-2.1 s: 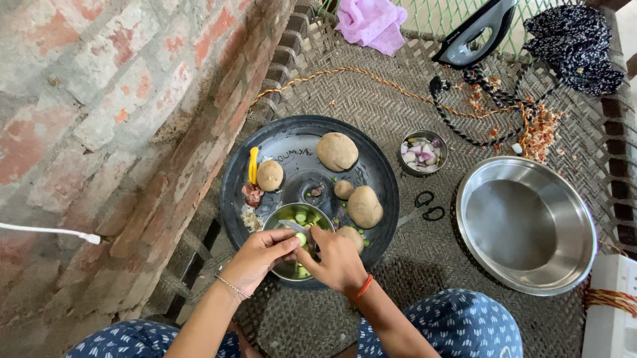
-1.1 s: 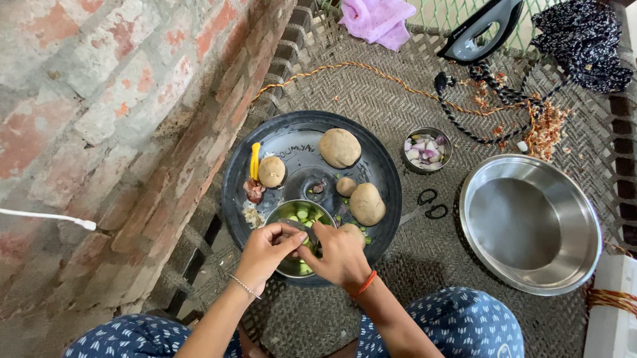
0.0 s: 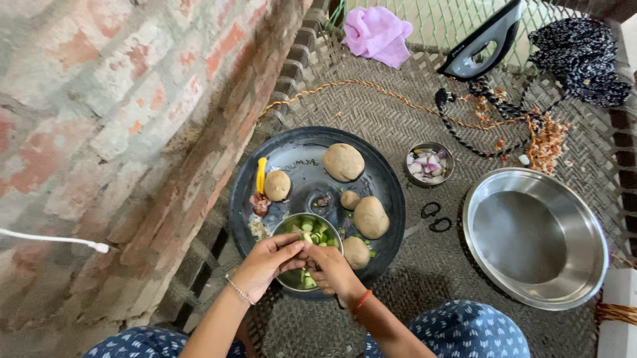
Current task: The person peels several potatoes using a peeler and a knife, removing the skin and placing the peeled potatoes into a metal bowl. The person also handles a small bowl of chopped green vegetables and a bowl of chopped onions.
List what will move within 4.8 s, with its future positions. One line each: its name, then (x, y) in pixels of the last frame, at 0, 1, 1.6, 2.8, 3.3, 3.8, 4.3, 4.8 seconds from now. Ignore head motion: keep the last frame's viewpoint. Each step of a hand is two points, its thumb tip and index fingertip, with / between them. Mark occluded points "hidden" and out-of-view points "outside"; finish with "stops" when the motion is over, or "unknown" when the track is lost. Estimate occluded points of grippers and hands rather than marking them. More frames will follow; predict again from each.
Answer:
steel bowl of sliced green vegetables: (308, 251) (302, 257) (360, 243) (423, 130) stops
black-handled kitchen knife: hidden (365, 255) (407, 244) (499, 182) (431, 240) (421, 249) (419, 258) (418, 261)
left hand: (297, 245)/(306, 239) (270, 250)/(267, 235) (317, 248)/(318, 231) (323, 313)/(327, 295) (307, 285)/(298, 272) (290, 272)/(278, 275) (286, 241)/(281, 224) (288, 201)/(288, 171)
right hand: (310, 243)/(309, 266) (345, 254)/(362, 246) (393, 248)/(390, 249) (483, 164)/(482, 171) (423, 242)/(434, 231) (410, 240)/(422, 233) (410, 247)/(421, 227) (413, 244)/(418, 229)

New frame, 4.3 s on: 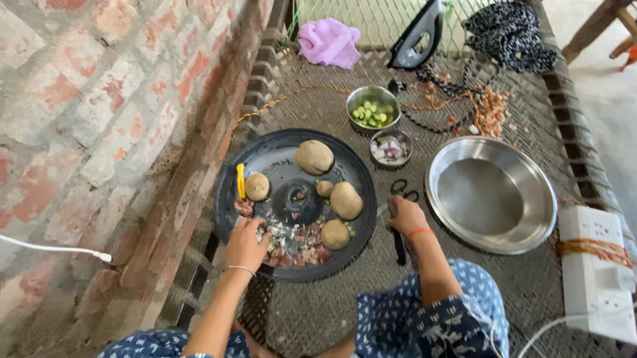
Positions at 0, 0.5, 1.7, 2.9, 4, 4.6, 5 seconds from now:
large oval potato: (315, 157) (315, 157) (270, 172) (153, 183) (257, 213) (264, 202) (262, 206)
yellow-handled peeler: (241, 184) (241, 184) (241, 184) (206, 162) (260, 199) (272, 182) (266, 182)
left hand: (269, 233)/(263, 219) (267, 199)/(263, 172) (249, 194)/(277, 192) (177, 204)/(205, 198) (300, 242)/(282, 203) (295, 243)/(276, 197) (294, 247)/(278, 199)
right hand: (386, 221)/(393, 202) (387, 217)/(389, 203) (328, 208)/(333, 198) (237, 200)/(239, 196) (305, 214)/(303, 220) (298, 210)/(298, 215) (283, 249)/(303, 218)

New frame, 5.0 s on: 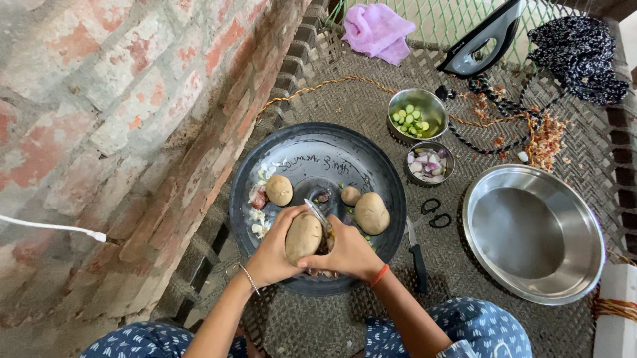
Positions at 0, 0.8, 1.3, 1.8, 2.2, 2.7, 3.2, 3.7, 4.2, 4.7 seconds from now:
large oval potato: (304, 239) (300, 230) (296, 229) (293, 222) (298, 237) (290, 222) (296, 231) (297, 238) (292, 227) (290, 234)
yellow-handled peeler: (325, 225) (323, 224) (321, 225) (322, 226) (322, 225) (305, 242) (323, 224) (320, 226) (309, 245) (315, 229)
left hand: (312, 265)/(305, 207) (310, 257)/(297, 208) (309, 260)/(301, 208) (310, 248)/(290, 200) (300, 266)/(299, 207) (301, 247)/(285, 198) (289, 222)/(292, 212) (289, 220)/(301, 222) (280, 209)/(295, 220) (286, 216)/(286, 216)
right hand: (302, 266)/(326, 231) (296, 251)/(322, 232) (292, 257)/(321, 232) (296, 247)/(320, 240) (294, 268)/(322, 225) (292, 249)/(309, 247) (297, 260)/(321, 216) (294, 270)/(326, 231) (295, 251)/(312, 246) (297, 255)/(319, 226)

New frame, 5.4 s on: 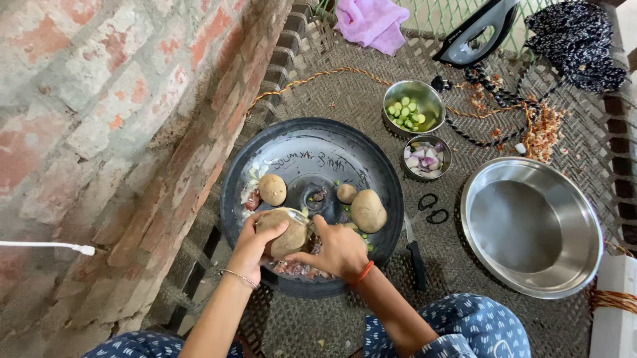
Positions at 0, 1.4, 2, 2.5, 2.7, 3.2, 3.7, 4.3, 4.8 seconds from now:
yellow-handled peeler: (311, 227) (317, 223) (337, 216) (307, 241) (312, 232) (311, 235) (311, 230) (305, 243) (306, 239)
left hand: (283, 222)/(270, 213) (274, 215)/(290, 222) (270, 211)/(288, 221) (273, 213)/(289, 223) (272, 212)/(287, 220) (277, 211)/(285, 218) (279, 214)/(279, 218) (272, 211)/(271, 217) (278, 215)/(276, 216)
right hand: (289, 262)/(321, 230) (292, 247)/(319, 218) (311, 230)/(329, 224) (284, 250)/(307, 239) (288, 251)/(311, 232) (286, 257)/(314, 242) (285, 262)/(320, 232) (283, 252)/(302, 259) (283, 260)/(315, 236)

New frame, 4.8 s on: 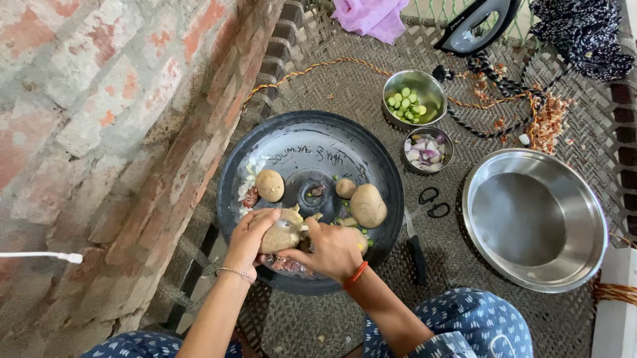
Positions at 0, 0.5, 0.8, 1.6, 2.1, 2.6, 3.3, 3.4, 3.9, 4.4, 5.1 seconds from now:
large oval potato: (280, 231) (278, 225) (276, 222) (280, 224) (287, 221) (286, 222) (281, 220) stops
yellow-handled peeler: (304, 235) (296, 244) (318, 242) (320, 220) (309, 231) (319, 222) (299, 246) (296, 248) (307, 224) (294, 243) (304, 233)
left hand: (275, 211)/(274, 211) (269, 208)/(270, 211) (263, 206)/(269, 207) (267, 209)/(286, 218) (267, 207)/(286, 222) (274, 213)/(287, 214) (262, 211)/(275, 210) (260, 210)/(270, 206) (266, 212)/(261, 201) stops
right hand: (281, 256)/(313, 232) (278, 252)/(303, 254) (311, 214)/(322, 249) (292, 241)/(315, 225) (286, 237)/(301, 243) (289, 252)/(298, 222) (278, 245)/(298, 245) (275, 252)/(293, 244) (279, 251)/(308, 223) (280, 244)/(302, 237) (282, 246)/(309, 228)

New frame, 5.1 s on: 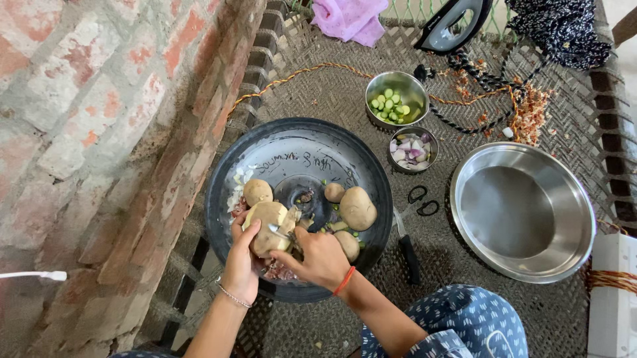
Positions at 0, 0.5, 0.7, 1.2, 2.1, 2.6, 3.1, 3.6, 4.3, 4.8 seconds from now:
large oval potato: (268, 229) (270, 225) (276, 225) (287, 227) (273, 254) (265, 244) (264, 246) (266, 248) (261, 251) (257, 246)
yellow-handled peeler: (295, 242) (315, 240) (319, 236) (315, 217) (305, 247) (321, 241) (321, 231) (319, 232) (286, 245) (278, 256)
left hand: (254, 222)/(253, 212) (264, 227)/(255, 212) (271, 233)/(262, 211) (294, 249)/(276, 211) (252, 230)/(272, 216) (245, 225)/(272, 216) (243, 225)/(273, 215) (247, 226)/(277, 216) (248, 231)/(267, 220) (239, 230)/(253, 221)
right hand: (274, 257)/(300, 236) (306, 212)/(314, 241) (317, 206)/(319, 236) (282, 241)/(310, 229) (273, 271)/(279, 258) (304, 220)/(301, 230) (316, 202)/(324, 236) (313, 202)/(315, 235) (259, 281)/(293, 235) (259, 269)/(286, 260)

